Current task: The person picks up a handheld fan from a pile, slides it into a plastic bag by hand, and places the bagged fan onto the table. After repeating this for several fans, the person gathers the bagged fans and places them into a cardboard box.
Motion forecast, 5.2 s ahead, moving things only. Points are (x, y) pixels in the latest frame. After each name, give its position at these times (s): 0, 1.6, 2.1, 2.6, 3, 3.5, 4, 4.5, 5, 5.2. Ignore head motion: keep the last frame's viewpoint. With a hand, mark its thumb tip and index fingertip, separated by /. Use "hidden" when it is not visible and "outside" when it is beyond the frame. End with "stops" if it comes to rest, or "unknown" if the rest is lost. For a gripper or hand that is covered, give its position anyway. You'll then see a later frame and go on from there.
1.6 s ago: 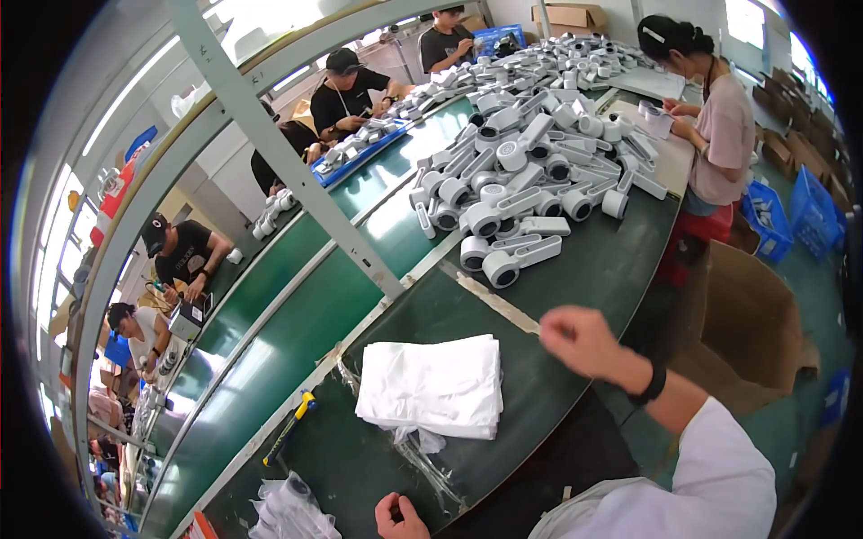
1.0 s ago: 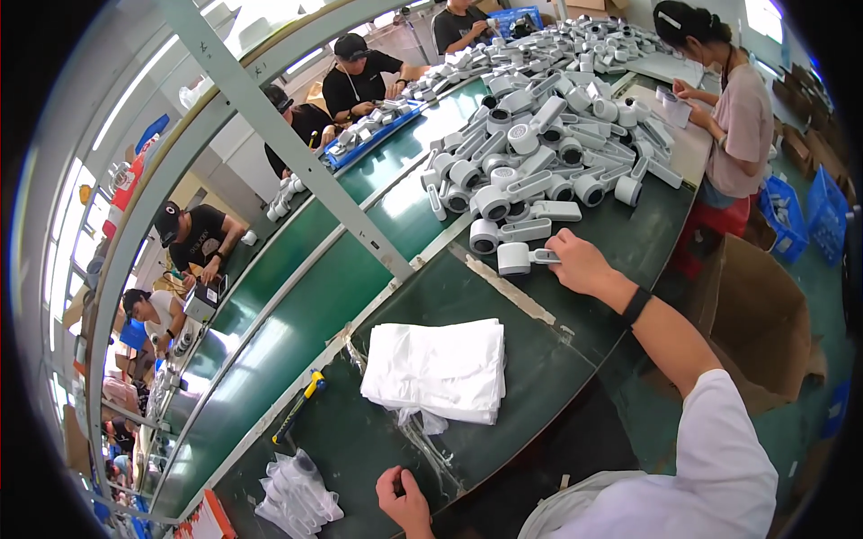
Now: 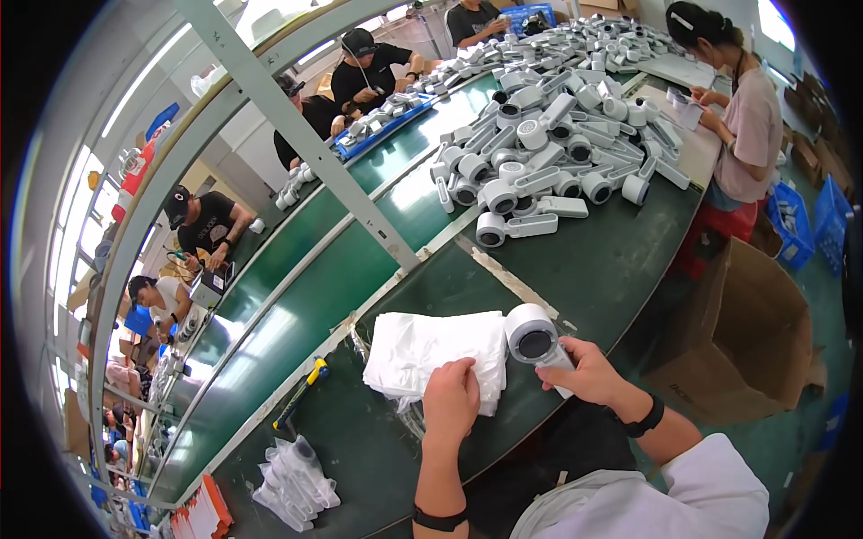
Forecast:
white handheld fan: (539, 345) (502, 378) (508, 363) (500, 364) (488, 375) (413, 423) (284, 494) (267, 522) (266, 503) (266, 503)
clear plastic bag: (445, 353) (471, 375) (500, 363) (484, 352) (488, 376) (420, 413) (288, 496) (266, 522) (266, 503) (266, 503)
left hand: (473, 371)/(471, 365) (484, 396)/(480, 389) (518, 406)/(518, 401) (486, 405)/(482, 397) (493, 425)/(483, 408) (422, 413)/(426, 394) (331, 508)/(306, 502) (293, 531)/(282, 531) (287, 512)/(275, 509) (377, 487)/(369, 479)
right hand: (541, 375)/(540, 360) (517, 388)/(515, 354) (509, 369)/(511, 330) (501, 361)/(494, 353) (495, 374)/(494, 351) (489, 392)/(483, 385) (492, 463)/(492, 456) (493, 452)/(494, 450) (484, 459)/(486, 454) (511, 398)/(512, 395)

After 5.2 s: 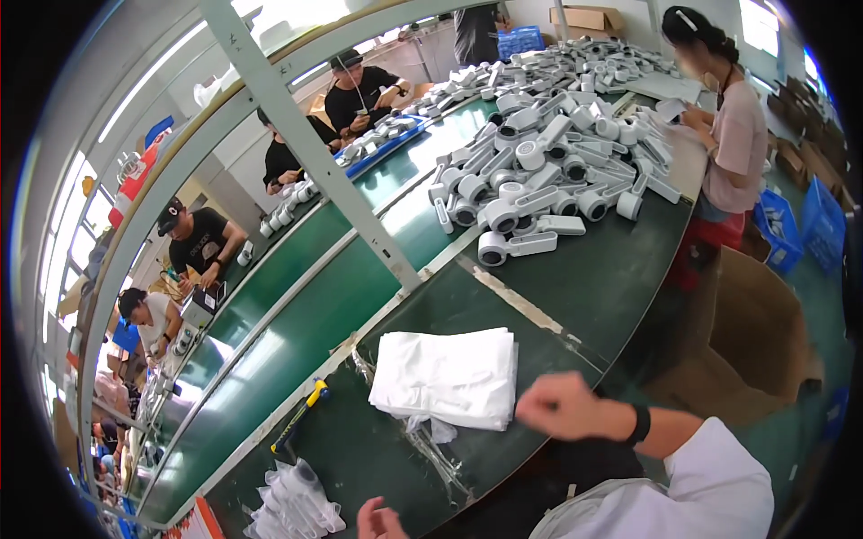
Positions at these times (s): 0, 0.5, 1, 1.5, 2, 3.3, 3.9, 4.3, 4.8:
white handheld fan: (511, 247) (509, 253) (535, 276) (557, 337) (556, 338) (559, 335) (535, 346) (542, 421) (513, 396)
clear plastic bag: hidden hidden hidden hidden (454, 378) (498, 376) (486, 394) (497, 393) (493, 391)
left hand: (384, 508)/(376, 500) (395, 493)/(393, 490) (479, 431)/(467, 421) (487, 388)/(484, 383) (495, 384)/(484, 383) (502, 384)/(500, 380) (486, 399)/(484, 390) (492, 391)/(500, 381) (511, 403)/(508, 387)
right hand: (522, 411)/(522, 409) (532, 264)/(527, 241) (551, 299)/(552, 282) (558, 359)/(556, 349) (549, 364)/(550, 353) (550, 378)/(553, 352) (527, 388)/(532, 368) (564, 428)/(542, 360) (533, 409)/(522, 368)

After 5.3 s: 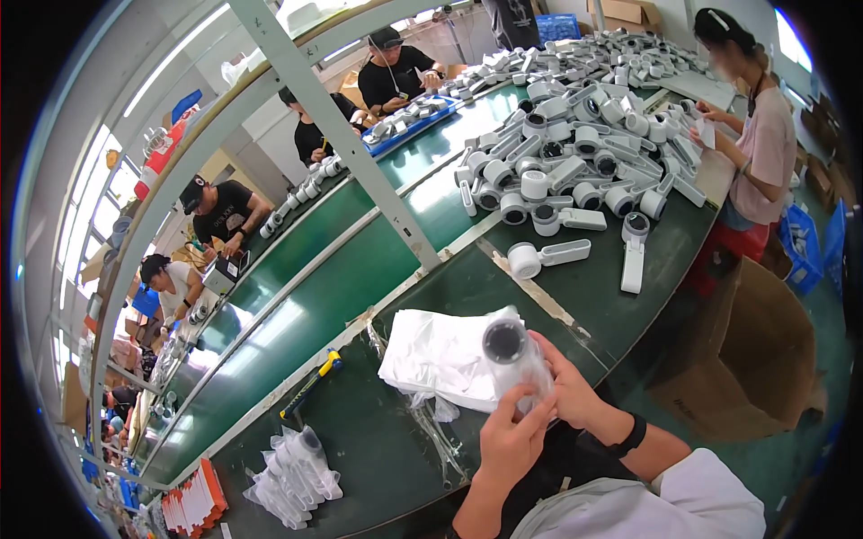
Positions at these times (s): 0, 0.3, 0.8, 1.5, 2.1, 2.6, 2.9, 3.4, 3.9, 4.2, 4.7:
white handheld fan: (515, 356) (516, 365) (422, 447) (270, 519) hidden hidden hidden hidden hidden hidden hidden
clear plastic bag: (516, 365) (521, 374) (431, 446) (270, 519) hidden hidden hidden hidden hidden hidden hidden
bunch of bagged fans: hidden hidden hidden (281, 503) (276, 500) (265, 522) outside outside hidden hidden hidden
left hand: (546, 411)/(550, 395) (525, 422)/(510, 403) (424, 457)/(421, 443) (284, 525)/(262, 526) (303, 508)/(287, 509) (292, 530)/(284, 538) outside outside outside (319, 521)/(289, 515) (330, 482)/(316, 484)
right hand: (527, 391)/(527, 334) (530, 370)/(515, 358) (483, 443)/(470, 436) (488, 451)/(486, 445) (490, 447)/(491, 445) (497, 441)/(498, 438) (503, 434)/(504, 434) (521, 415)/(527, 417) (510, 431)/(511, 433) (491, 446)/(493, 446) (486, 456)/(488, 455)

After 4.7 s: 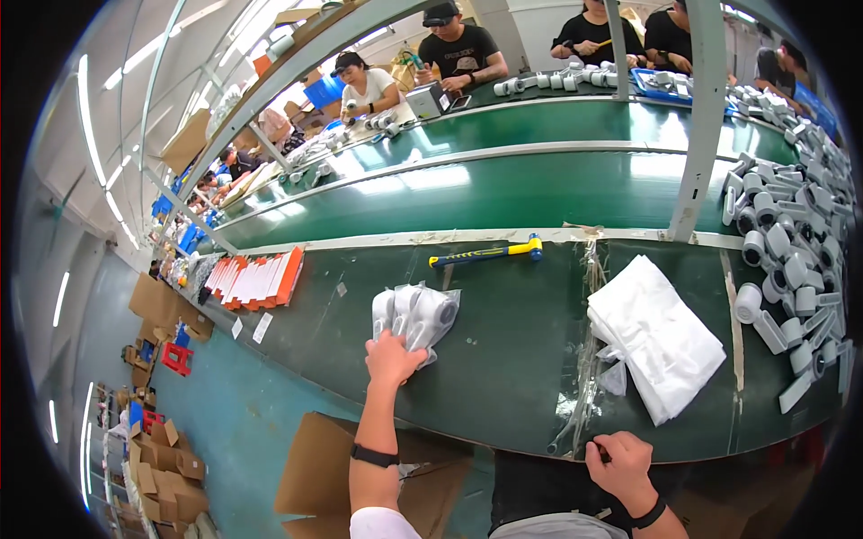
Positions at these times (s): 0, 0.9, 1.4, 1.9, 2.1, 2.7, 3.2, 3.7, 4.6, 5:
bunch of bagged fans: (413, 321) (311, 485) (363, 508) (374, 507) (362, 493) hidden hidden hidden hidden hidden
white handheld fan: (801, 375) (801, 375) (801, 375) (801, 375) (801, 375) (801, 375) (799, 374) (794, 418) (718, 344) (714, 346)
left hand: (425, 352)/(406, 342) (328, 495)/(322, 508) (376, 510)/(371, 520) (367, 512)/(363, 517) (327, 487)/(325, 489) (479, 384)/(476, 371) (620, 378)/(628, 362) (665, 386)/(662, 369) (645, 350)/(636, 314) (643, 348)/(649, 313)
right hand: (596, 442)/(600, 443) (638, 425)/(639, 430) unknown

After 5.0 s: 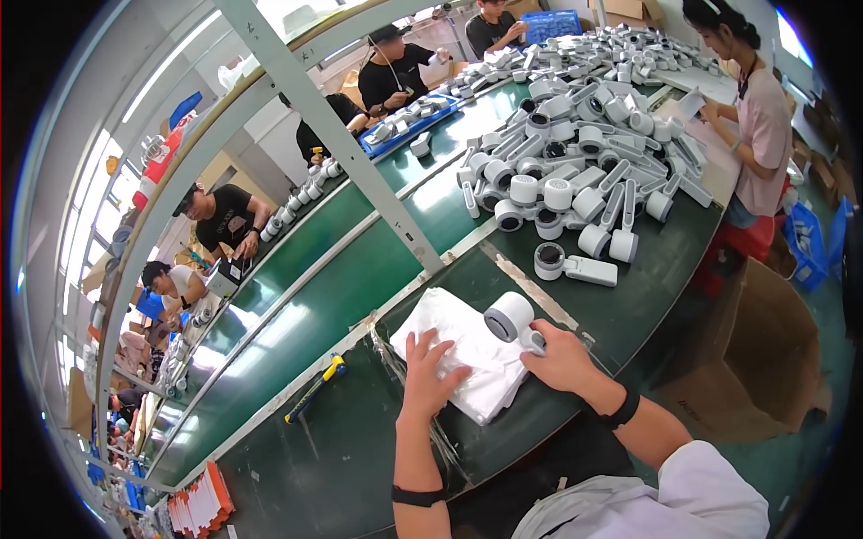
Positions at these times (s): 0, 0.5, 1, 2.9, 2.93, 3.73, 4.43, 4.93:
white handheld fan: (518, 325) (552, 340) (552, 362) (558, 387) (549, 394) (523, 395) (521, 381) (529, 379)
clear plastic bag: hidden hidden (481, 368) (507, 376) (505, 377) (497, 377) (503, 374) (509, 366)
left hand: (465, 372)/(449, 345) (504, 386)/(498, 380) (495, 379)/(492, 374) (505, 370)/(503, 367) (505, 371)/(504, 367) (485, 374)/(488, 366) (513, 386)/(514, 375) (505, 390)/(504, 379)
right hand: (524, 356)/(528, 328) (549, 376)/(555, 349) (546, 395)/(548, 371) (562, 405)/(561, 360) (563, 414)/(558, 363) (538, 407)/(528, 361) (529, 396)/(528, 345) (528, 385)/(526, 354)

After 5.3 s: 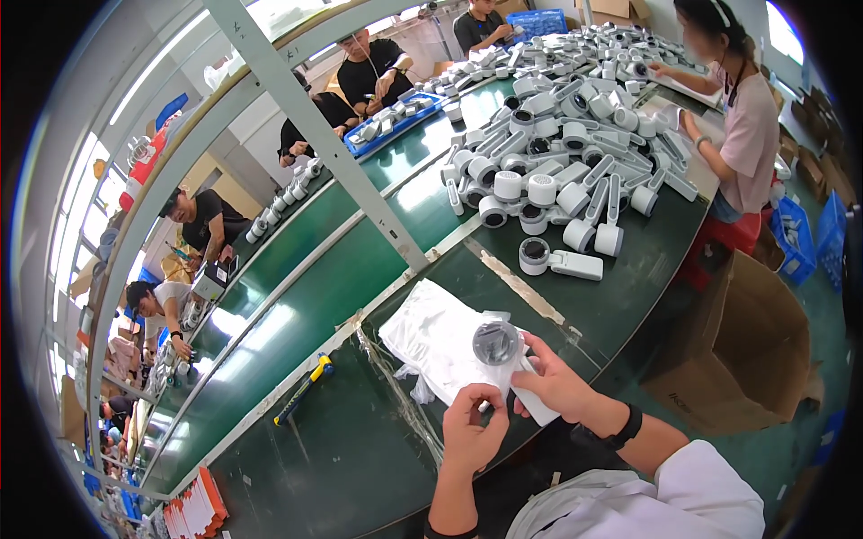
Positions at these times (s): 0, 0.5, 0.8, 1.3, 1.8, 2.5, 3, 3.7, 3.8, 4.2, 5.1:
white handheld fan: (510, 361) (492, 380) (432, 406) (336, 450) (309, 462) stops
clear plastic bag: (495, 353) (493, 383) (432, 406) (342, 450) (309, 462) stops
white handheld fan: (556, 260) (556, 260) (556, 260) (556, 260) (555, 261) (560, 333) (525, 347) (518, 335) (517, 335) (519, 357) (513, 325)
clear plastic bag: hidden hidden hidden hidden hidden (474, 365) (488, 382) stops
left hand: (505, 410)/(496, 393) (471, 401)/(462, 386) (434, 410)/(439, 395) (340, 461)/(321, 454) (321, 468)/(295, 465) (486, 387)/(481, 380) (475, 376)/(475, 367) (465, 371)/(464, 360) (470, 373)/(469, 361) (452, 360)/(454, 358) (471, 371)/(471, 364)
right hand: (511, 376)/(514, 335) (499, 382)/(497, 338) (478, 409)/(454, 383) (499, 419)/(494, 410) (569, 284)/(568, 254) (559, 362)/(556, 336) (508, 383)/(517, 363) (505, 371)/(517, 347) (505, 373)/(516, 347) (509, 391)/(521, 368) (509, 363)/(523, 328)

